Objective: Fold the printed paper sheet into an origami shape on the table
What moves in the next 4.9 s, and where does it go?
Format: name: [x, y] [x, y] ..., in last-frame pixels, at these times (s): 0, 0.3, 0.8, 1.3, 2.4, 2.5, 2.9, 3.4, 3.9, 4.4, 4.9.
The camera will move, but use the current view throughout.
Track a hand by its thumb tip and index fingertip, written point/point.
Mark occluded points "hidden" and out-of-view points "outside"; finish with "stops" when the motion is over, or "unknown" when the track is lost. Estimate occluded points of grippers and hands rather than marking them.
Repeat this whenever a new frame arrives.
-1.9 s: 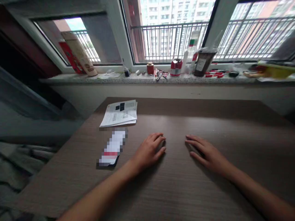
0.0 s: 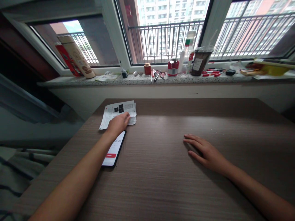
printed paper sheet: [119, 114] [123, 114] [144, 130] [163, 142] [172, 141] [172, 141] [172, 142] [173, 140] [174, 144] [177, 143] [177, 142]
left hand: [130, 118]/[129, 118] [133, 118]/[132, 119] [154, 141]/[159, 140] [172, 168]/[178, 159] [167, 166]/[173, 148] [167, 165]/[173, 149] [165, 169]/[173, 150] [162, 157]/[170, 154] [160, 147]/[159, 152] [161, 144]/[161, 145] [161, 141]/[163, 131]

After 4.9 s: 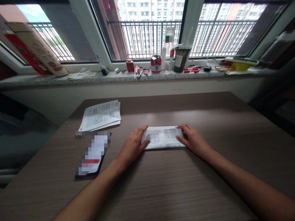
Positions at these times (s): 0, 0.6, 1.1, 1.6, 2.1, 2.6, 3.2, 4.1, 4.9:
printed paper sheet: [163, 138] [164, 142] [164, 142] [164, 143] stops
left hand: [148, 139]/[150, 128] [149, 144]/[153, 138] [153, 141]/[152, 132] [153, 141]/[151, 135] stops
right hand: [178, 136]/[177, 130] [176, 138]/[173, 138] [174, 137]/[172, 132] [174, 137]/[174, 132] [175, 136]/[176, 133] [176, 135]/[178, 132] [175, 135]/[178, 132] [176, 135]/[178, 132] [177, 132]/[176, 126]

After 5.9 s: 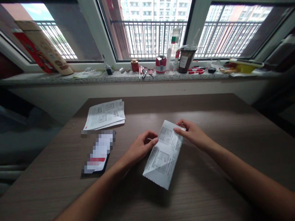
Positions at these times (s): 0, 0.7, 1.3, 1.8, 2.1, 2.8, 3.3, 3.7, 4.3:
printed paper sheet: [164, 153] [165, 162] [168, 162] [168, 163] [168, 163] [167, 163] [168, 162] [168, 158] [170, 158]
left hand: [159, 141]/[158, 139] [157, 137]/[155, 138] [159, 136]/[156, 138] [158, 135]/[155, 139] [158, 135]/[155, 139] [157, 134]/[154, 138] stops
right hand: [174, 129]/[176, 129] [170, 134]/[168, 135] [170, 136]/[171, 138] [170, 136]/[170, 138] [170, 136]/[170, 138] [171, 136]/[168, 137] [170, 137]/[168, 137] [169, 144]/[165, 140] [169, 139]/[166, 138]

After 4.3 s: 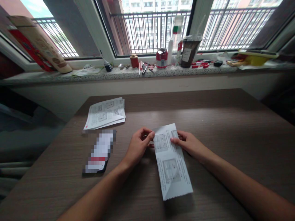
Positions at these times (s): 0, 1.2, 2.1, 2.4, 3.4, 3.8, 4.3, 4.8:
printed paper sheet: [171, 158] [171, 164] [173, 165] [169, 162] [166, 155] [166, 153] [163, 151] [161, 147]
left hand: [156, 133]/[153, 136] [158, 134]/[155, 137] [158, 134]/[155, 138] [156, 132]/[153, 136] [151, 130]/[147, 132] [151, 130]/[148, 132] [149, 128]/[145, 131] [145, 126]/[142, 129]
right hand: [170, 139]/[167, 137] [175, 130]/[173, 136] [177, 127]/[174, 134] [175, 131]/[175, 140] [171, 138]/[171, 146] [173, 141]/[174, 149] [170, 148]/[171, 157] [171, 153]/[173, 161]

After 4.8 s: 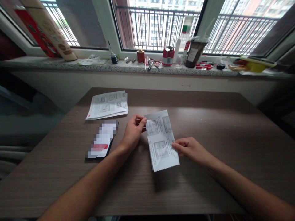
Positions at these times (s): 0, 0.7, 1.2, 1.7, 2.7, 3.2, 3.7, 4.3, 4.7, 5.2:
printed paper sheet: [162, 139] [161, 138] [161, 138] [159, 142] [165, 141] [160, 129] [165, 142] [162, 152] [167, 153] [171, 153]
left hand: [148, 119]/[144, 122] [147, 119]/[143, 121] [149, 122]/[147, 124] [148, 124]/[149, 121] [161, 150]/[174, 145] [163, 147]/[169, 138] [164, 141]/[168, 135] [159, 131]/[160, 126] [159, 126]/[159, 125] [161, 125]/[159, 123]
right hand: [172, 145]/[172, 153] [172, 150]/[173, 155] [173, 151]/[178, 157] [173, 155]/[166, 145] [173, 135]/[168, 124] [178, 131]/[173, 125] [175, 132]/[173, 123] [174, 136]/[170, 127] [175, 133]/[173, 123] [177, 126]/[178, 132]

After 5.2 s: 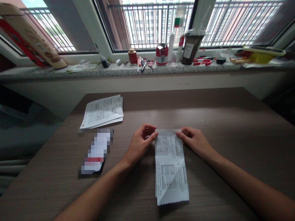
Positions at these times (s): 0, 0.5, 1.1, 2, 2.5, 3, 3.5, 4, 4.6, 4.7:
printed paper sheet: [171, 164] [172, 164] [172, 165] [173, 161] [175, 164] [174, 164] [169, 157] [167, 149] stops
left hand: [158, 133]/[156, 130] [158, 134]/[156, 130] [159, 134]/[155, 129] [158, 133]/[156, 130] [158, 135]/[160, 132] [161, 135]/[162, 138] [156, 131]/[156, 133] stops
right hand: [176, 133]/[178, 138] [177, 133]/[177, 137] [178, 133]/[178, 136] [179, 131]/[176, 137] [175, 137]/[173, 142] [172, 140]/[171, 146] [173, 141]/[170, 134] [174, 180]/[165, 162] [173, 189]/[163, 170] [173, 188]/[163, 170]

